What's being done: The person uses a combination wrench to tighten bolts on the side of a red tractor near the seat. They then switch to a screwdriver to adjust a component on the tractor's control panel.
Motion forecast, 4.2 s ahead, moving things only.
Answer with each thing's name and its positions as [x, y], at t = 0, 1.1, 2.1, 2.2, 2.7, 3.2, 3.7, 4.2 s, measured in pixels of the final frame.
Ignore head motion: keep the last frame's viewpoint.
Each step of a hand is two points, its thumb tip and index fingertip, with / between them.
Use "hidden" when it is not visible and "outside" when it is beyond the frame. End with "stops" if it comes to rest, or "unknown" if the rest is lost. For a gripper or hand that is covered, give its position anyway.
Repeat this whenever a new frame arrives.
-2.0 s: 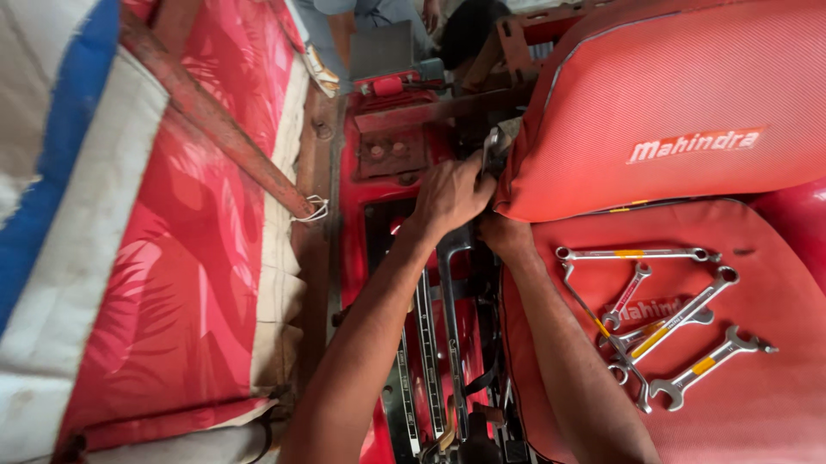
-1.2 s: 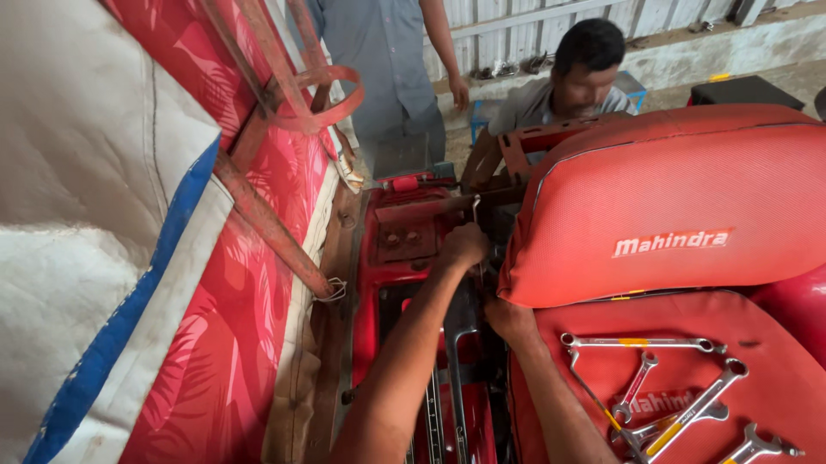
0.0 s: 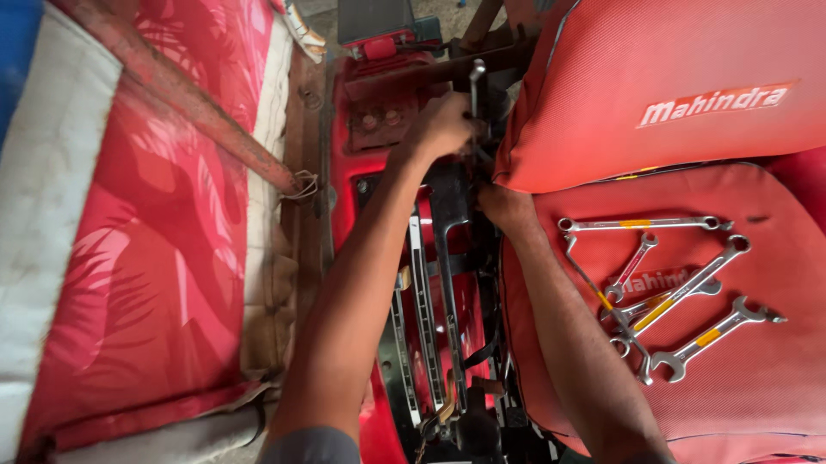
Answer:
silver ring wrench with yellow band: [475, 119] [494, 120] [462, 114] [462, 115] [461, 112] [440, 97] [410, 150] [432, 186]
left hand: [486, 129]/[483, 121] [499, 116]/[495, 113] [477, 106]/[457, 123] [476, 106]/[454, 124] [476, 97]/[451, 106] [445, 44]/[456, 65] [412, 128]/[411, 106] [450, 224]/[468, 202]
right hand: [472, 188]/[472, 175] [475, 183]/[478, 154] [472, 177]/[466, 153] [471, 175]/[465, 153] [469, 174]/[464, 151] [462, 163]/[459, 139] [439, 150]/[426, 148] [428, 160]/[419, 183]

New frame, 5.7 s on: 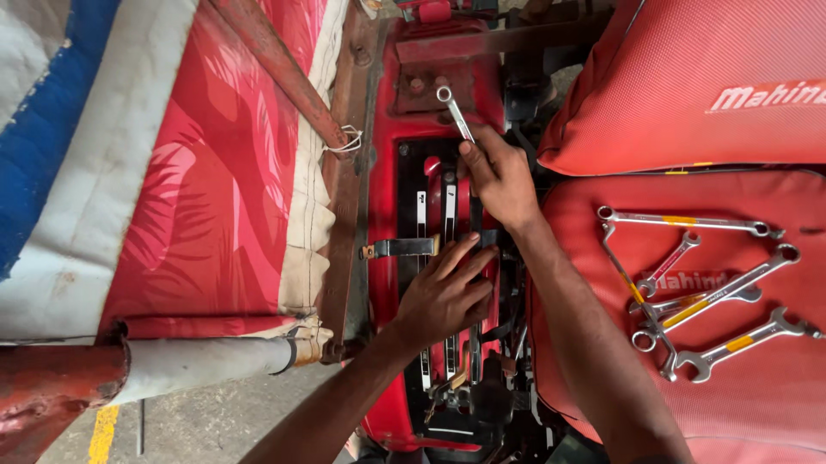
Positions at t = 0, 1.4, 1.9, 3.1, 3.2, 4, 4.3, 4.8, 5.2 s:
silver ring wrench with yellow band: [475, 152] [441, 200] [478, 115] [474, 141] [432, 190] [472, 124] [474, 122] [424, 189] [475, 115]
left hand: [490, 297]/[475, 289] [472, 284]/[482, 272] [462, 284]/[473, 277] [424, 255]/[418, 222] [429, 246]/[415, 207] [420, 206]/[400, 176] stops
right hand: [462, 145]/[457, 144] [427, 169]/[428, 184] [447, 126]/[450, 122] [430, 150]/[436, 152] [419, 161]/[425, 166] [436, 125]/[436, 125] [434, 122]/[434, 118] [410, 153]/[417, 165] [434, 118]/[431, 111]

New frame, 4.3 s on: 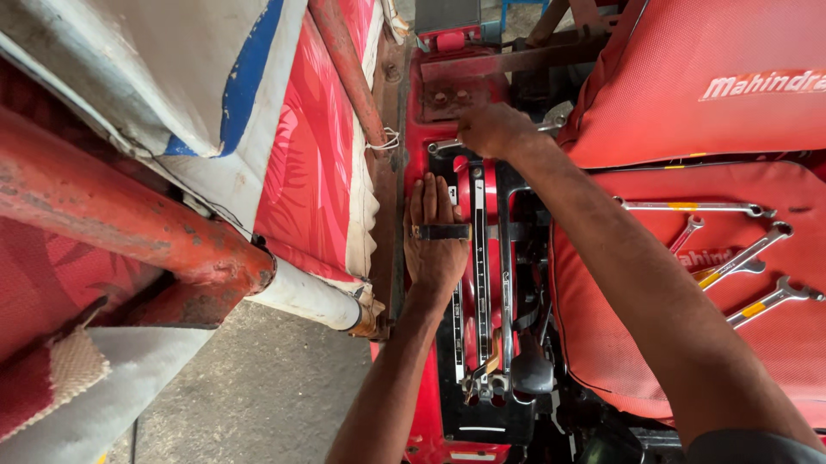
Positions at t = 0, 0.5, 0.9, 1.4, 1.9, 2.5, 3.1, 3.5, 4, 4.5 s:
silver ring wrench with yellow band: [497, 135] [455, 194] [498, 130] [482, 109] [490, 117] [476, 181] [496, 142] [451, 194] [498, 147] [494, 152]
right hand: [463, 136]/[460, 134] [443, 162]/[447, 174] [462, 133]/[457, 128] [451, 130]/[449, 131] [451, 131]/[451, 130] [454, 154]/[454, 161] [457, 139]/[460, 145] [441, 164]/[442, 174] [457, 146]/[462, 150] [459, 144]/[461, 149]

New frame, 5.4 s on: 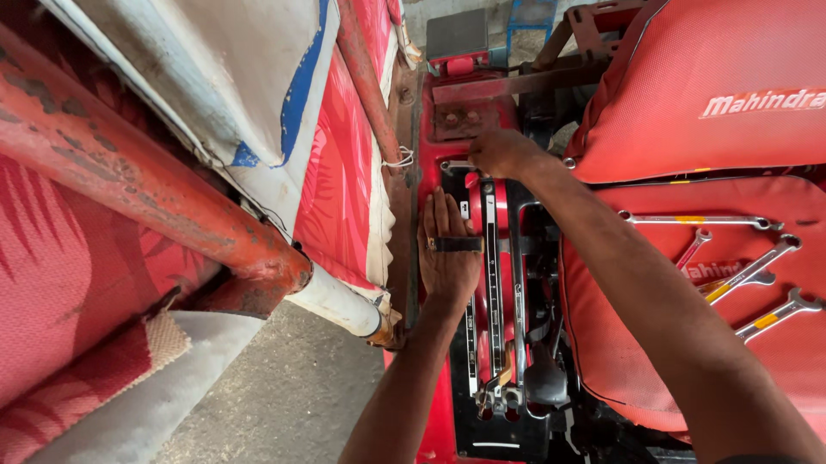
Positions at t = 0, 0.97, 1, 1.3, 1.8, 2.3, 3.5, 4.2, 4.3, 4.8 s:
silver ring wrench with yellow band: [507, 164] [472, 208] [474, 206] [510, 170] [484, 192] [513, 164] [490, 183] [478, 196] [499, 185] [480, 203]
right hand: [472, 160]/[477, 164] [462, 175]/[463, 183] [461, 175]/[461, 185] [479, 162]/[481, 172] [466, 176]/[463, 183] [478, 159]/[479, 163] [468, 167]/[468, 173] [461, 171]/[460, 180] [472, 164]/[473, 172] [462, 175]/[465, 179]

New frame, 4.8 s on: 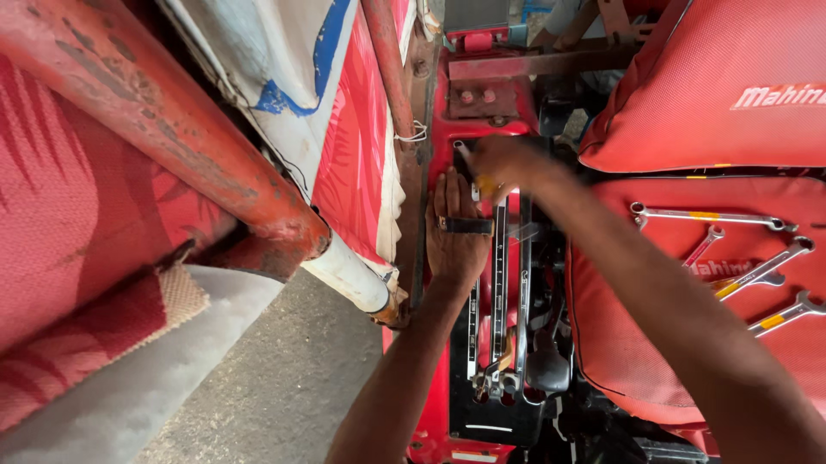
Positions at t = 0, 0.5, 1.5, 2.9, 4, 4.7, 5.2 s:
silver ring wrench with yellow band: [488, 187] [523, 147] [518, 149] [517, 158] [524, 140] [510, 173] [521, 151]
right hand: [471, 156]/[474, 161] [487, 143]/[492, 148] [484, 135]/[490, 142] [485, 147]/[490, 154] [486, 139]/[493, 145] [489, 153]/[489, 162] [489, 143]/[494, 149]

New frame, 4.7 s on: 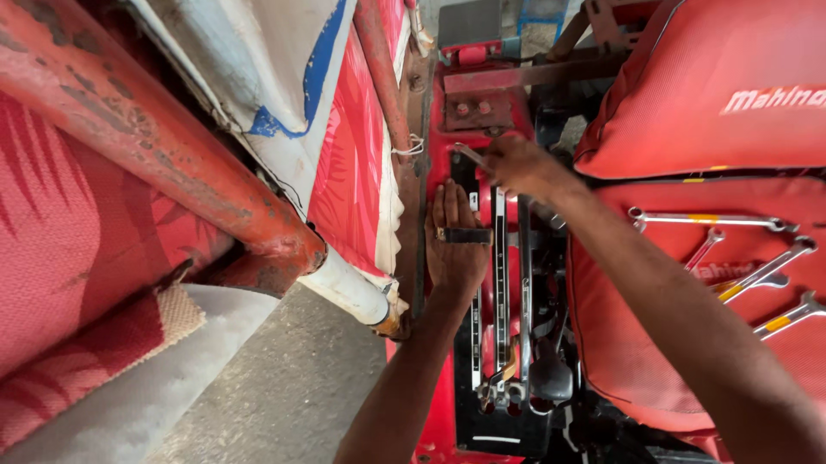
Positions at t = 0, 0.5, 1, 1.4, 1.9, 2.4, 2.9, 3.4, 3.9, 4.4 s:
silver ring wrench with yellow band: [506, 182] [516, 159] [511, 178] [518, 163] [515, 170] [480, 201] [520, 152] [494, 190] [521, 155] [479, 202]
right hand: [485, 162]/[485, 171] [484, 152]/[490, 159] [486, 162]/[486, 173] [483, 159]/[490, 169] [488, 158]/[492, 169] [470, 175]/[470, 189] [489, 148]/[491, 145] [478, 168]/[479, 183] [490, 146]/[494, 147] [466, 181]/[471, 187]

